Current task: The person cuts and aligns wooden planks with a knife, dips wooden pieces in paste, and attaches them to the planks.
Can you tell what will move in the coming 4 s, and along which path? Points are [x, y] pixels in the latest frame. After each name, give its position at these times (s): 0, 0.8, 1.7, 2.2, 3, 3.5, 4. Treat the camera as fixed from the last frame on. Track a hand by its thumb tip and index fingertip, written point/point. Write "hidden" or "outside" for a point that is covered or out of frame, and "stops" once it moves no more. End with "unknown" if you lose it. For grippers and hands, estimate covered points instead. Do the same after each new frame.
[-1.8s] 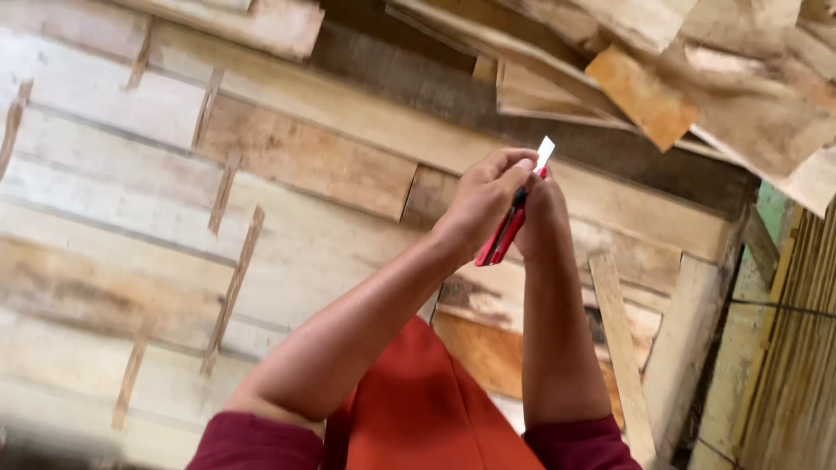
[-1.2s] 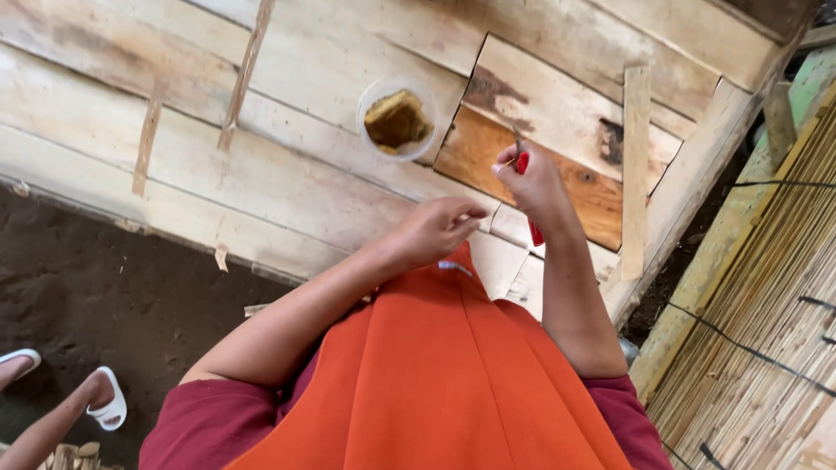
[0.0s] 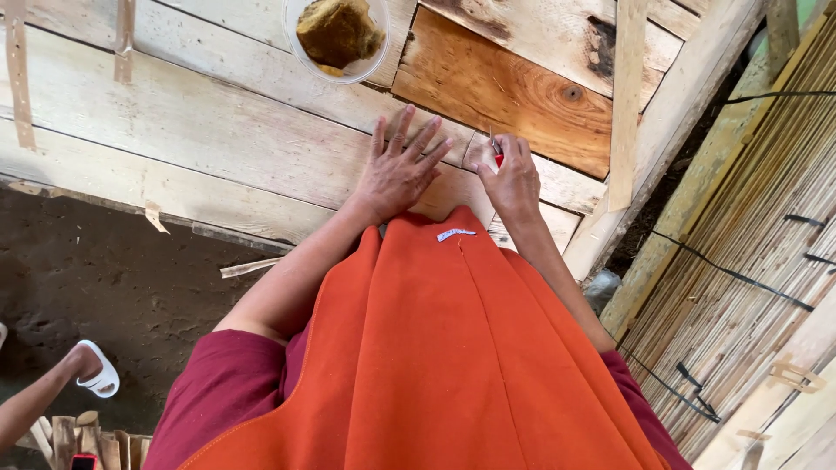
red utility knife: [498, 157] [495, 163] [419, 109] [409, 105] [409, 106] [404, 103] [399, 102]
left hand: [441, 172]/[452, 143] [439, 171]/[451, 143] [392, 132]/[357, 96] [385, 126]/[356, 94] stops
right hand: [473, 168]/[495, 145] [475, 172]/[494, 147] [416, 118]/[421, 106] [412, 112]/[415, 100] [415, 114]/[415, 97] [413, 108]/[410, 94] [414, 107]/[400, 92]

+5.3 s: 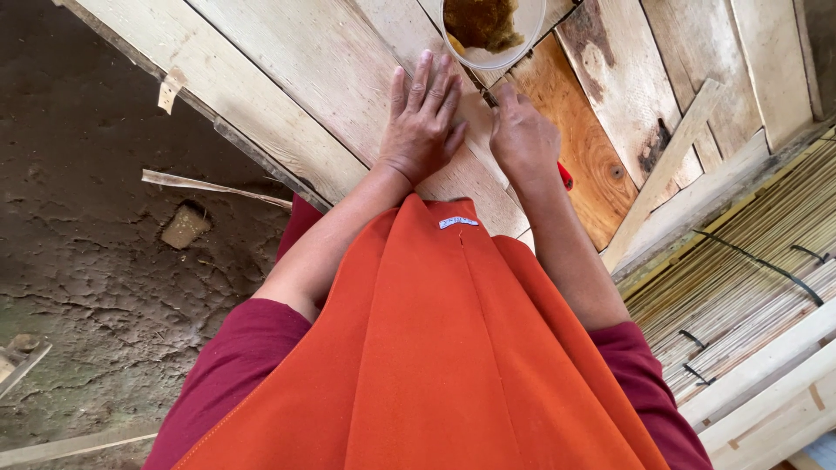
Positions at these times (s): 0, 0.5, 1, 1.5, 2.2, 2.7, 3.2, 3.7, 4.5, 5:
red utility knife: [522, 134] [522, 131] [508, 109] [527, 136] [522, 132] [529, 130] [528, 124] [529, 121] [530, 121] [533, 172]
left hand: [464, 120]/[458, 79] [466, 118]/[460, 75] [463, 121]/[459, 78] [464, 121]/[460, 76] [465, 120]/[460, 79] [465, 120]/[461, 79] [470, 112]/[478, 86] [465, 115]/[473, 90] [457, 115]/[460, 95] [457, 113]/[465, 90]
right hand: [498, 112]/[502, 97] [505, 120]/[501, 99] [506, 112]/[512, 110] [495, 111]/[505, 95] [493, 108]/[500, 98] [505, 96]/[508, 93] [495, 88]/[504, 93] [480, 89]/[502, 93] [480, 87]/[501, 94] [493, 145]/[507, 137]

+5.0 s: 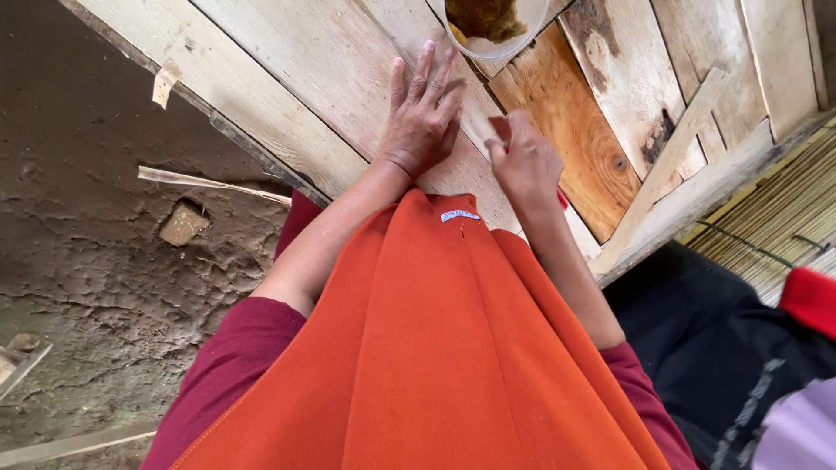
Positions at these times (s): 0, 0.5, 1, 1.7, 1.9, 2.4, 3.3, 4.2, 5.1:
red utility knife: [533, 167] [530, 169] [530, 170] [532, 169] [531, 169] [530, 173] [561, 142] [572, 130] [613, 58]
left hand: [456, 108]/[464, 84] [464, 109]/[466, 75] [472, 108]/[470, 71] [474, 110]/[468, 71] [463, 101]/[460, 53] [417, 45]/outside [483, 116]/[499, 80] [494, 104]/[506, 74] [565, 77]/[593, 20]
right hand: [493, 140]/[507, 132] [505, 143]/[507, 134] [508, 141]/[508, 128] [508, 137]/[507, 131] [507, 135]/[507, 134] [505, 138]/[507, 135] [540, 102]/[548, 93] [549, 86]/[554, 82] [611, 55]/[620, 45]

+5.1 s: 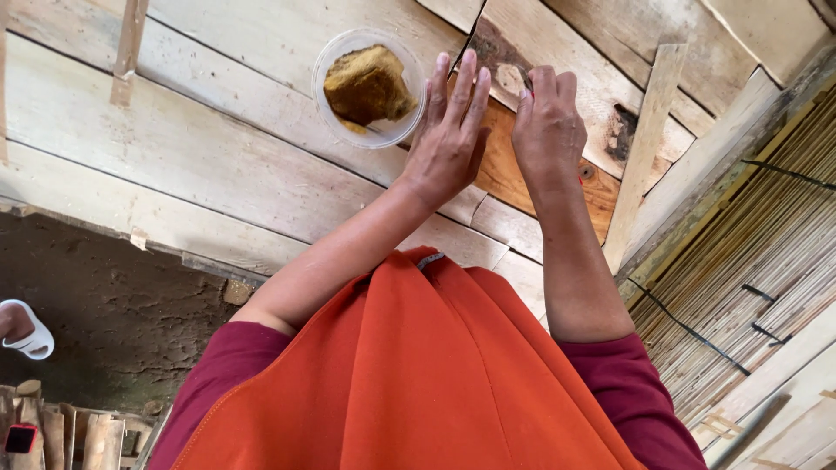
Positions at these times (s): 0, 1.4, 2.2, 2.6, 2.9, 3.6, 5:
red utility knife: [528, 94] [566, 98] [570, 104] [566, 108] [567, 106] [567, 109] [545, 184]
left hand: [485, 127]/[487, 73] [490, 84]/[484, 34] [485, 83]/[482, 47] [480, 84]/[481, 50] [483, 85]/[481, 52] [445, 92]/[489, 61] [455, 172]/[464, 141]
right hand: [525, 92]/[531, 80] [537, 61]/[542, 45] [539, 70]/[548, 51] [537, 73]/[542, 55] [537, 67]/[543, 50] [538, 69]/[543, 54] [536, 186]/[537, 173]

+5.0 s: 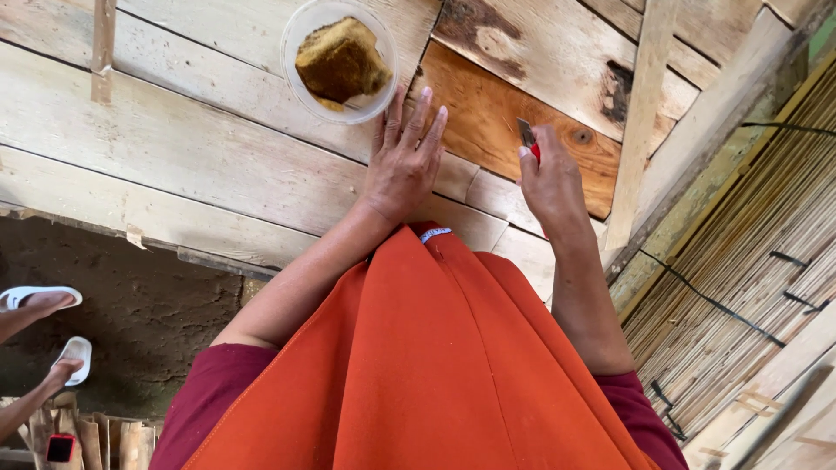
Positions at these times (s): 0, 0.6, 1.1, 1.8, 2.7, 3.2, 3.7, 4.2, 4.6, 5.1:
red utility knife: [533, 149] [553, 236] [557, 238] [553, 248] [548, 251] [540, 252] [544, 245] [547, 247] [572, 251] [633, 224]
long narrow wooden strip: [640, 120] [640, 120] [640, 120] [640, 120] [640, 120] [640, 120] [640, 120] [640, 120] [640, 120] [607, 144]
left hand: [441, 146]/[445, 111] [462, 205]/[464, 173] [469, 207]/[472, 182] [475, 209]/[476, 180] [475, 207]/[476, 181] [476, 209]/[474, 182] [478, 209]/[477, 184] [477, 207]/[476, 184] [478, 208]/[479, 183] [481, 212]/[492, 191]
right hand: [524, 152]/[525, 139] [519, 229]/[531, 206] [517, 228]/[532, 201] [515, 222]/[533, 212] [522, 229]/[530, 208] [520, 229]/[528, 209] [520, 228]/[527, 207] [519, 228]/[525, 209] [559, 231]/[560, 217] [614, 227]/[634, 223]

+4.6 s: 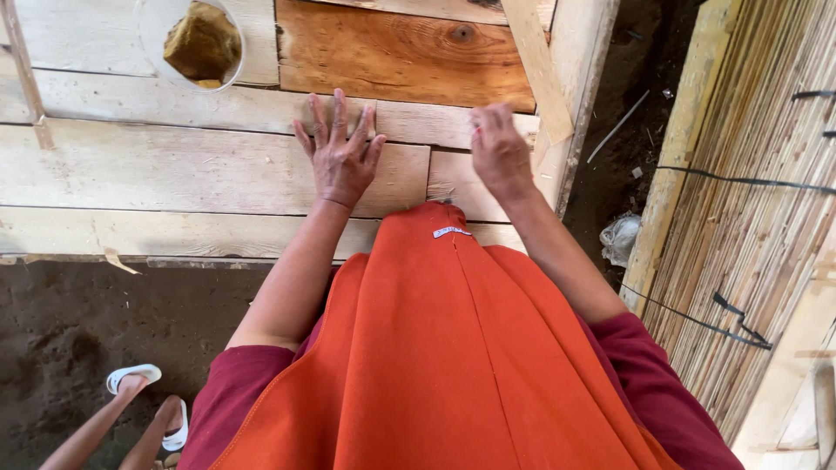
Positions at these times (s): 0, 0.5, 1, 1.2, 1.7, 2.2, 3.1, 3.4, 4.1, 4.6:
red utility knife: [499, 146] [564, 101] [581, 147] [540, 206] [534, 221] [525, 219] [522, 230] [521, 229] [526, 228] [553, 203]
long narrow wooden strip: [532, 42] [529, 41] [548, 59] [528, 95] [527, 121] [519, 120] [517, 120] [517, 117] stops
left hand: [385, 134]/[372, 108] [384, 135]/[381, 108] [461, 164]/[468, 116] [484, 154]/[492, 106] [521, 159]/[523, 106] stops
right hand: [478, 131]/[471, 116] [546, 112]/[566, 100] [567, 125]/[579, 117] [526, 181]/[535, 177] [524, 207]/[531, 207] [514, 207]/[527, 203] [498, 212]/[522, 207] [496, 211]/[520, 206] [498, 210]/[522, 203] [558, 165]/[553, 164]

